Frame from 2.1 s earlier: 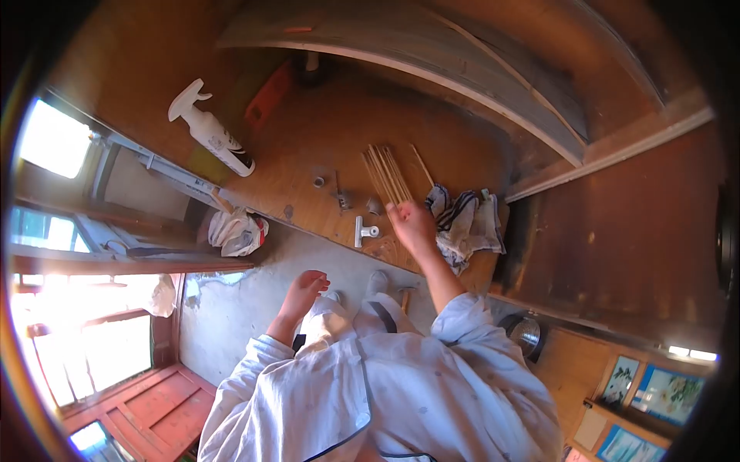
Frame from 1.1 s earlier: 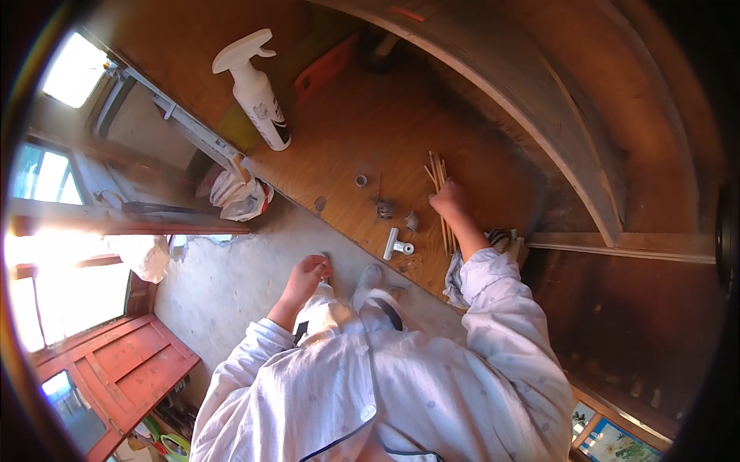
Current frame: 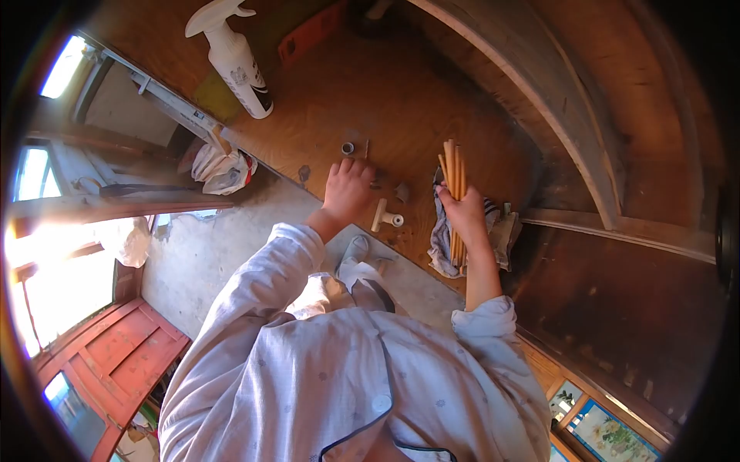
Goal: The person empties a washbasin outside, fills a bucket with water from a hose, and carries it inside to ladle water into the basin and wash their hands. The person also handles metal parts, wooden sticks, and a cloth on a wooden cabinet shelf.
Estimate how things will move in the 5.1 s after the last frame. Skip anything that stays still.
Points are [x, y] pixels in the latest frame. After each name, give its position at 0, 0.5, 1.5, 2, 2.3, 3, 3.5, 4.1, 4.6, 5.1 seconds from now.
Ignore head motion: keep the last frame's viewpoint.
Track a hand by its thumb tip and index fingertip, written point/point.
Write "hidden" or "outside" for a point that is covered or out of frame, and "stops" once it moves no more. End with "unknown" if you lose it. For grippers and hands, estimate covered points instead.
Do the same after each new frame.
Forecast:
bundle of wooden chopsticks: [456, 199] [423, 186] [426, 169] stops
round metal part with spring: [372, 181] [360, 182] [275, 210] [250, 217] [233, 226] [219, 264] [219, 281] [227, 280] [230, 288] [214, 277]
left hand: [373, 190]/[371, 169] [346, 202]/[344, 181] [247, 238]/[248, 213] [188, 236]/[204, 211] [178, 259]/[181, 220] [168, 301]/[155, 256] [163, 308]/[151, 272] [170, 312]/[157, 279] [168, 306]/[152, 286] [164, 322]/[148, 284]
right hand: [439, 187]/[446, 185] [405, 169]/[430, 156] [259, 228]/[258, 205] [226, 234]/[223, 203] [206, 244]/[201, 215] [179, 293]/[175, 242] [177, 309]/[171, 259] [188, 308]/[184, 265] [207, 321]/[185, 277] [170, 312]/[168, 263]

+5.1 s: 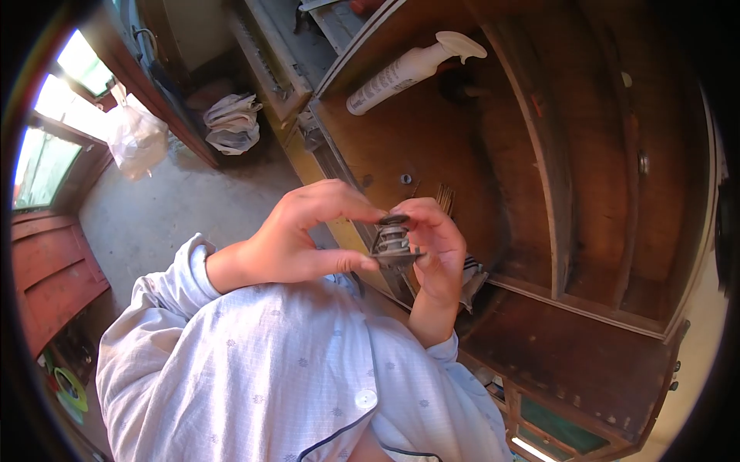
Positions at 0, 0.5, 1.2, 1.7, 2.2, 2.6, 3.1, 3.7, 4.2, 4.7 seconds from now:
round metal part with spring: [394, 241] [388, 221] [410, 162] hidden hidden hidden hidden hidden [427, 153] [427, 153]
left hand: [366, 268]/[375, 221] [368, 220]/[370, 214] [235, 322]/[242, 312] [165, 350]/[172, 341] [161, 296]/[170, 292] [184, 313]/[190, 304] [168, 347]/[172, 340] [230, 236]/[234, 236] [284, 221]/[283, 220] [318, 216]/[316, 218]
right hand: [421, 259]/[407, 214] [412, 213]/[393, 204] [417, 147]/[416, 158] [409, 150]/[410, 148] [321, 246]/[321, 242] [319, 259]/[319, 252] [264, 279]/[261, 262] [403, 219]/[403, 214] [426, 113]/[424, 109] [436, 86]/[432, 84]

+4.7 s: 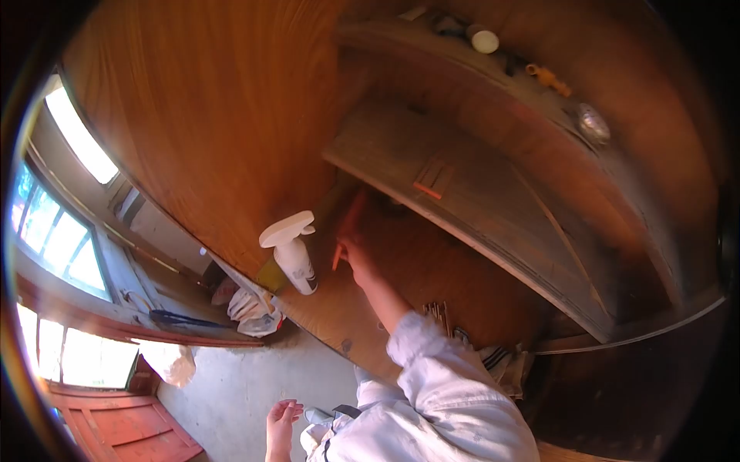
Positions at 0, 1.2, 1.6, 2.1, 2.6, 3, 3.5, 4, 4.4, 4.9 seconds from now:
orange plastic vegetable slicer: [349, 229] [344, 321] [342, 311] [352, 299] stops
shiny round jar: [592, 125] [596, 123] [585, 259] [414, 331] [418, 339] stops
dusty wooden shelf board: [480, 208] [480, 208] [480, 208] [480, 208] [480, 208] [480, 208] [480, 208] [517, 231] [520, 232] [525, 235]
left hand: [292, 403]/[295, 402] [305, 336]/[313, 335] [301, 325]/[309, 326] [326, 307]/[334, 307] [311, 316]/[324, 320] [313, 324]/[317, 327] [316, 328]/[317, 330] [317, 341]/[322, 341] [326, 345]/[330, 346] [326, 342]/[331, 342]
right hand: [342, 237]/[339, 237] [607, 122]/[629, 113] [640, 303]/[605, 247] [404, 342]/[426, 327] [425, 346]/[430, 337] [516, 354]/[518, 346] [595, 333]/[587, 324] [603, 321]/[600, 312] stops

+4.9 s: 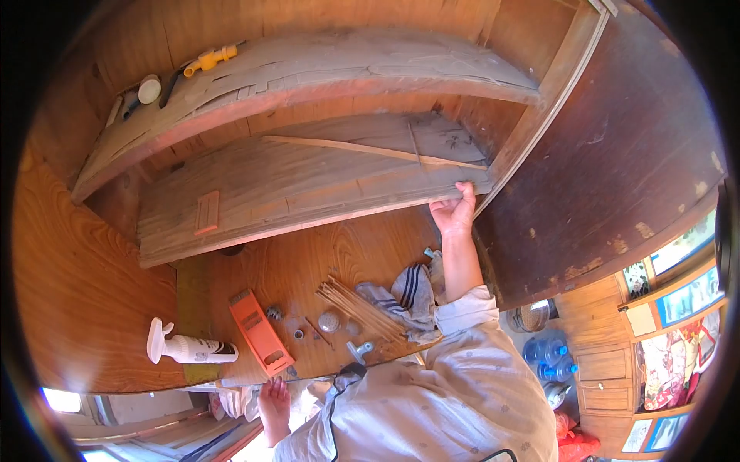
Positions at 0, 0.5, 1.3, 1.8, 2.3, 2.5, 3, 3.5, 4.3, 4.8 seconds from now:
dusty wooden shelf board: [312, 181] [289, 189] [251, 204] [251, 204] hidden hidden hidden hidden hidden hidden
left hand: [267, 383]/[271, 380] [270, 382]/[274, 378] [259, 401]/[264, 398] [245, 429]/[249, 426] outside outside outside unknown
right hand: [458, 183]/[450, 174] [457, 184]/[452, 171] [403, 229]/[399, 234] [316, 323]/[314, 322] [272, 431]/[270, 432] outside outside outside unknown

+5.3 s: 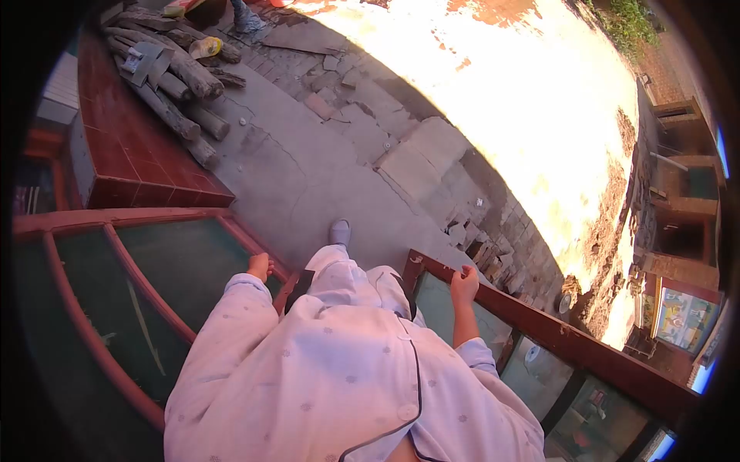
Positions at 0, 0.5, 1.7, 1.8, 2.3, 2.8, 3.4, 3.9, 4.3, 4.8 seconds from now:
left hand: [267, 254]/[270, 256] [295, 140]/[297, 145] [268, 7]/[269, 8] [276, 1]/[278, 2] outside outside outside outside outside outside
right hand: [458, 271]/[465, 267] [478, 203]/[474, 207] [396, 4]/[397, 5] outside outside outside outside outside outside outside

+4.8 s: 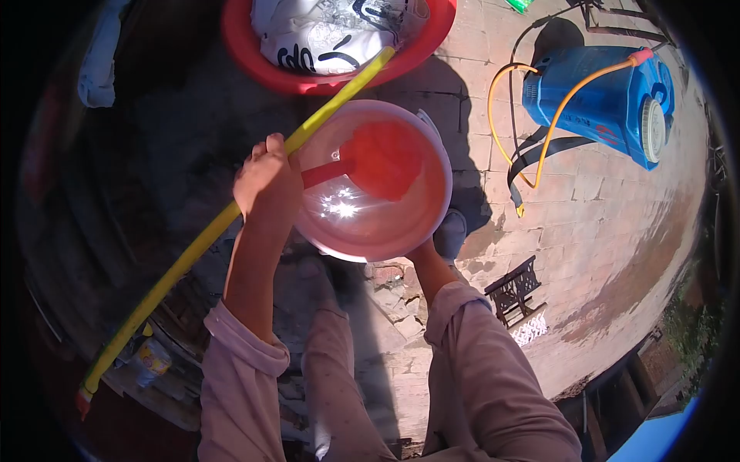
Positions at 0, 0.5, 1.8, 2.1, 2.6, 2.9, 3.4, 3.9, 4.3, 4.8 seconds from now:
yellow hose: [231, 213] [180, 234] [180, 234] [180, 234] hidden hidden hidden hidden hidden hidden
translucent plastic bucket with handle: [370, 180] [365, 186] [329, 330] [321, 399] [308, 448] outside outside outside outside outside
left hand: [289, 153]/[277, 141] [285, 285]/[279, 270] outside outside outside outside outside outside outside outside
right hand: [389, 222]/[397, 199] [432, 249]/[432, 253] [317, 352]/[330, 360] [307, 421]/[312, 428] outside outside outside outside outside outside

